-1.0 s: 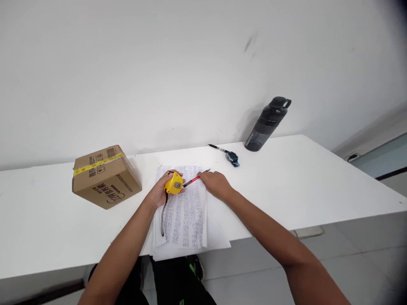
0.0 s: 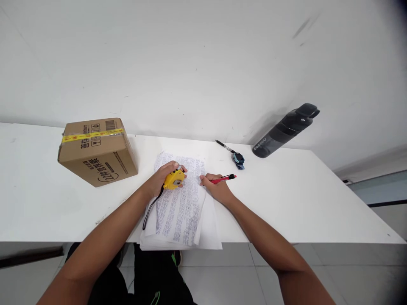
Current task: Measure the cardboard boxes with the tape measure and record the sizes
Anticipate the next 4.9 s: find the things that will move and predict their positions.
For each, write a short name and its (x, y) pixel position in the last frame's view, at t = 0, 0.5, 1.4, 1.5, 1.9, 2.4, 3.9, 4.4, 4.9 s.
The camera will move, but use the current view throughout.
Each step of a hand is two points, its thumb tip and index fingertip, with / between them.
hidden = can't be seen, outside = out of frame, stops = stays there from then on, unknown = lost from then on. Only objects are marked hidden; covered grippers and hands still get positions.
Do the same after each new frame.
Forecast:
yellow tape measure: (175, 180) (177, 180) (176, 186) (175, 185) (176, 184) (175, 185) (164, 198) outside (103, 118)
red pen: (221, 179) (221, 179) (224, 178) (224, 178) (223, 178) (223, 178) hidden hidden (197, 172)
left hand: (179, 164)/(182, 170) (181, 167)/(184, 171) (184, 166)/(181, 174) (184, 166)/(180, 173) (180, 163)/(180, 171) (182, 165)/(179, 170) (140, 183)/(157, 181) unknown
right hand: (200, 176)/(211, 187) (201, 176)/(210, 187) (203, 176)/(209, 187) (205, 175)/(209, 187) (204, 176)/(211, 187) (205, 176)/(208, 187) (171, 193)/(174, 167) outside/(32, 157) (111, 127)/(121, 106)

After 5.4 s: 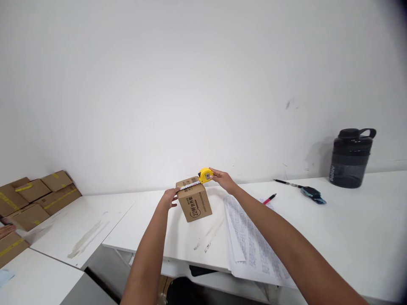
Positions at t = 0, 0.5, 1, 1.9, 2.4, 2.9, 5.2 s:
small cardboard box with yellow tape: (194, 200) (196, 201) (195, 202) (195, 203) (195, 203) (195, 194) (196, 228)
yellow tape measure: (205, 175) (208, 178) (207, 178) (200, 184) (207, 192) (191, 205) (179, 207)
right hand: (209, 177)/(208, 169) (211, 179)/(212, 171) (206, 183)/(211, 171) (199, 189)/(198, 176) (201, 194)/(200, 184) (186, 212)/(188, 198) (178, 216)/(177, 202)

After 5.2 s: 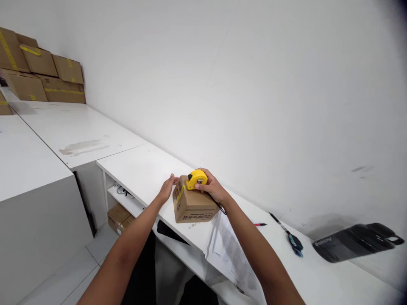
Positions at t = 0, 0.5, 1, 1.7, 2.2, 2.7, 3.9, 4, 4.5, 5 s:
small cardboard box with yellow tape: (193, 202) (198, 209) (201, 207) (200, 201) (199, 201) (200, 202) (208, 179) (209, 174) stops
yellow tape measure: (197, 179) (196, 179) (202, 183) (241, 198) (239, 198) (234, 197) outside outside (280, 263) (253, 226)
left hand: (172, 174)/(180, 179) (193, 195)/(192, 180) (192, 192)/(183, 178) (192, 191)/(187, 179) (192, 191)/(186, 179) (191, 192)/(186, 180) (201, 169)/(198, 162) (211, 170)/(205, 160) (289, 261)/(295, 254) (259, 239)/(260, 221)
right hand: (195, 186)/(196, 172) (193, 184)/(196, 173) (199, 189)/(202, 179) (240, 206)/(241, 196) (235, 206)/(238, 196) (231, 205)/(233, 194) outside outside (299, 278)/(267, 253) (272, 223)/(266, 216)

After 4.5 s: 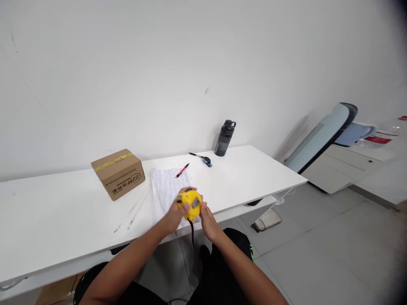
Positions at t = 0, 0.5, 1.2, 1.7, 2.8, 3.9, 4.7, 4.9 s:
yellow tape measure: (190, 204) (175, 188) (179, 190) (179, 189) (179, 187) (172, 194) stops
red pen: (182, 170) (183, 172) (196, 174) (196, 173) (196, 171) (195, 171) (196, 170) (198, 171)
left hand: (188, 202)/(195, 188) (182, 193)/(178, 179) (184, 192)/(186, 187) (184, 190)/(185, 187) (183, 188)/(183, 188) (177, 179)/(179, 188) stops
right hand: (201, 204)/(186, 202) (190, 170)/(186, 168) (187, 173)/(189, 182) (188, 174)/(191, 183) (188, 173)/(192, 181) (188, 173)/(194, 181) (189, 171)/(191, 181) (190, 171)/(189, 176)

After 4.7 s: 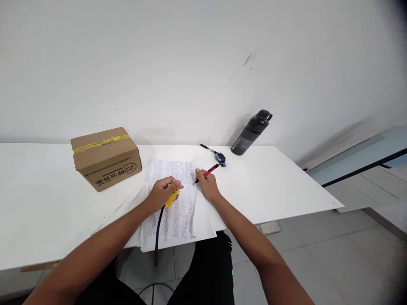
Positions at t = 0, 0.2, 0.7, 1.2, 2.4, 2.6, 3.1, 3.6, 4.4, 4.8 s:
small cardboard box with yellow tape: (106, 158) (106, 158) (106, 158) (106, 158) (107, 181) (97, 210) (89, 226) (89, 215) (102, 206) (102, 206)
yellow tape measure: (172, 197) (172, 197) (172, 198) (173, 196) (155, 236) (149, 251) (11, 199) (90, 197) (135, 195) (123, 189)
red pen: (208, 172) (211, 174) (209, 176) (205, 181) (204, 193) stops
left hand: (180, 180)/(181, 189) (180, 181)/(181, 189) (179, 182)/(181, 189) (178, 183)/(181, 185) (94, 202)/(102, 170) (80, 241)/(90, 201) (112, 244)/(88, 216) (110, 238)/(92, 210) (63, 215)/(56, 193) (58, 216)/(55, 192)
right hand: (197, 170)/(197, 181) (198, 169)/(195, 174) (213, 175)/(204, 170) (210, 177)/(202, 172) unknown

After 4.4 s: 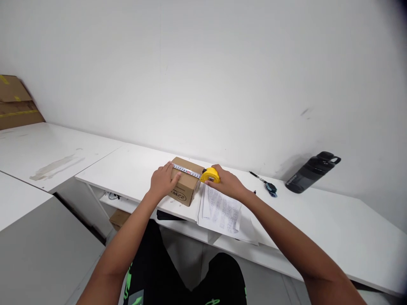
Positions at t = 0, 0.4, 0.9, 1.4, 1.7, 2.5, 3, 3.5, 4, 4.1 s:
yellow tape measure: (211, 175) (206, 169) (172, 158) (188, 154) (184, 154) (199, 182) (200, 189) (201, 186) (194, 165) (198, 167)
left hand: (179, 173)/(174, 164) (177, 172)/(174, 163) (176, 172)/(165, 161) (176, 166)/(170, 163) (179, 166)/(175, 165) (186, 158)/(177, 166) (187, 159)/(178, 167) (191, 160)/(179, 168) (184, 155)/(178, 167) (185, 155)/(178, 167)
right hand: (207, 182)/(210, 172) (201, 176)/(205, 167) (168, 164)/(174, 157) (185, 156)/(191, 150) (182, 158)/(187, 152) (197, 183)/(202, 173) (197, 189)/(202, 179) (198, 185)/(203, 175) (191, 166)/(197, 157) (194, 166)/(203, 157)

